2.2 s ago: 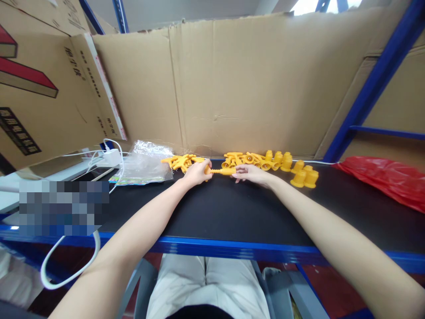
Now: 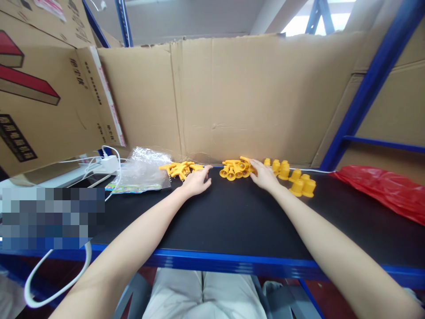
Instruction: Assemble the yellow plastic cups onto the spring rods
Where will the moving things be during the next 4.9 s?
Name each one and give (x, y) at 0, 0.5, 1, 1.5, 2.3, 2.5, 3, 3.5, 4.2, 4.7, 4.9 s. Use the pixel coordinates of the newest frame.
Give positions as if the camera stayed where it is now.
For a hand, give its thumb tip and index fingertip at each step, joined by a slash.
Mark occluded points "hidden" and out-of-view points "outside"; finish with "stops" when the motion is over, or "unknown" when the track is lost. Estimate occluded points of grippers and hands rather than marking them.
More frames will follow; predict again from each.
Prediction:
yellow T-handled spring rod: hidden hidden hidden (197, 165) (203, 167) (203, 168) (209, 173) (209, 180) (210, 181) stops
yellow plastic cup: (297, 187) (297, 187) hidden hidden (230, 184) (230, 183) (224, 185) (232, 183) (230, 183) (229, 183) (232, 182)
left hand: (210, 180)/(213, 168) (198, 173)/(204, 171) (196, 177)/(201, 174) (195, 173)/(202, 171) (205, 168)/(202, 168) (206, 169)/(203, 170) (208, 179)/(208, 176) (204, 181)/(206, 180) (206, 182)/(208, 181) stops

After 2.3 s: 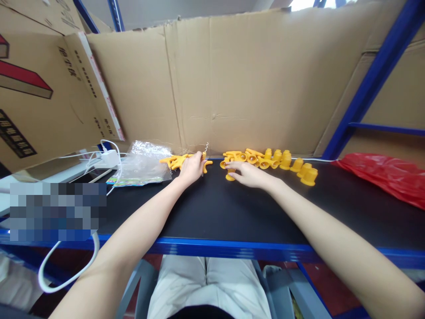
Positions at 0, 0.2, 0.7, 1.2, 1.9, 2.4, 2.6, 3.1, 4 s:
yellow T-handled spring rod: (204, 159) (203, 160) (209, 165) (210, 171) (211, 172) stops
left hand: (205, 160)/(203, 160) (207, 161)/(203, 162) (209, 171)/(209, 168) (205, 173)/(207, 172) (207, 174)/(209, 173) (211, 174)/(212, 174) (209, 174)/(210, 173) (208, 173)/(210, 172) (210, 174)/(211, 168)
right hand: (231, 174)/(224, 168) (231, 173)/(229, 163) (223, 181)/(222, 176) (239, 177)/(233, 171) (234, 178)/(230, 173) (232, 179)/(227, 172) (237, 177)/(232, 171) (241, 176)/(237, 171) (232, 177)/(228, 170)

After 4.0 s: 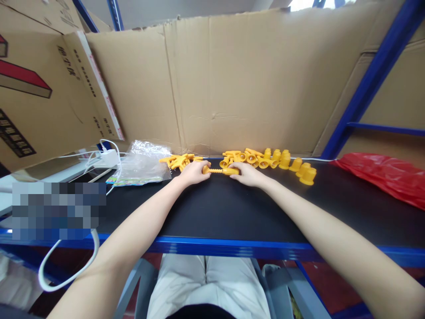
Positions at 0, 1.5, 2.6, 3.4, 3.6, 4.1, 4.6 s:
right hand: (232, 176)/(228, 170) (231, 170)/(231, 168) (233, 172)/(233, 169) (234, 173)/(233, 168) (233, 172)/(233, 170) (233, 174)/(233, 169) (231, 166)/(235, 176)

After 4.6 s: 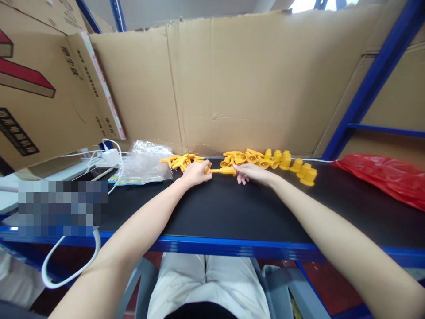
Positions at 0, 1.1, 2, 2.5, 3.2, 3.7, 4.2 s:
yellow T-handled spring rod: (214, 170) (215, 171) (215, 171) (215, 172) (214, 171) (224, 149) (235, 148)
yellow plastic cup: (228, 170) (229, 171) (228, 171) (228, 172) (228, 171) (240, 151) (247, 152)
left hand: (209, 174)/(210, 168) (210, 175)/(211, 168) (210, 174)/(211, 168) (210, 175)/(211, 168) (211, 174)/(211, 167) (209, 167)/(210, 155) (205, 173)/(208, 168)
right hand: (232, 166)/(236, 176) (232, 163)/(236, 176) (232, 171)/(233, 174) (232, 173)/(232, 171) (232, 172)/(233, 170) (241, 156)/(244, 151) (246, 158)/(241, 152)

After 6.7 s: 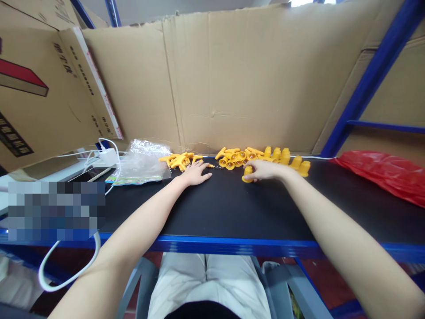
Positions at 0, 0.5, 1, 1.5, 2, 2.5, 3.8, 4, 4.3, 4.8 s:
yellow T-handled spring rod: (210, 166) (212, 168) stops
yellow plastic cup: (248, 175) (246, 172) (239, 174) (237, 173) (236, 172) (232, 172) (230, 171) stops
right hand: (245, 179)/(245, 174) (244, 177)/(247, 172) (243, 178)/(240, 170) (242, 178)/(239, 172) (239, 176)/(238, 173) (236, 176)/(234, 173) (235, 175)/(229, 170) (234, 175)/(228, 170) (233, 176)/(231, 167) (234, 163)/(233, 170)

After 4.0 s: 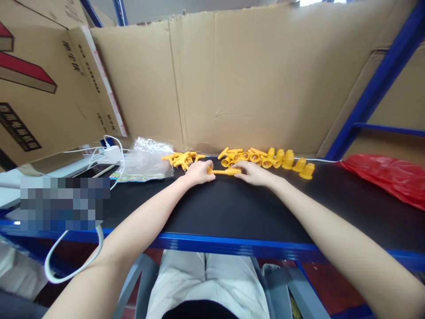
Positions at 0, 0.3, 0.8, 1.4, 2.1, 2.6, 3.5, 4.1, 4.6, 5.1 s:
right hand: (236, 175)/(231, 170) (236, 176)/(233, 167) (236, 163)/(236, 170) (235, 164)/(240, 175) (236, 164)/(240, 174) (237, 174)/(237, 168) (236, 175)/(235, 166) (236, 165)/(240, 176) (237, 174)/(237, 169) (236, 165)/(238, 173)

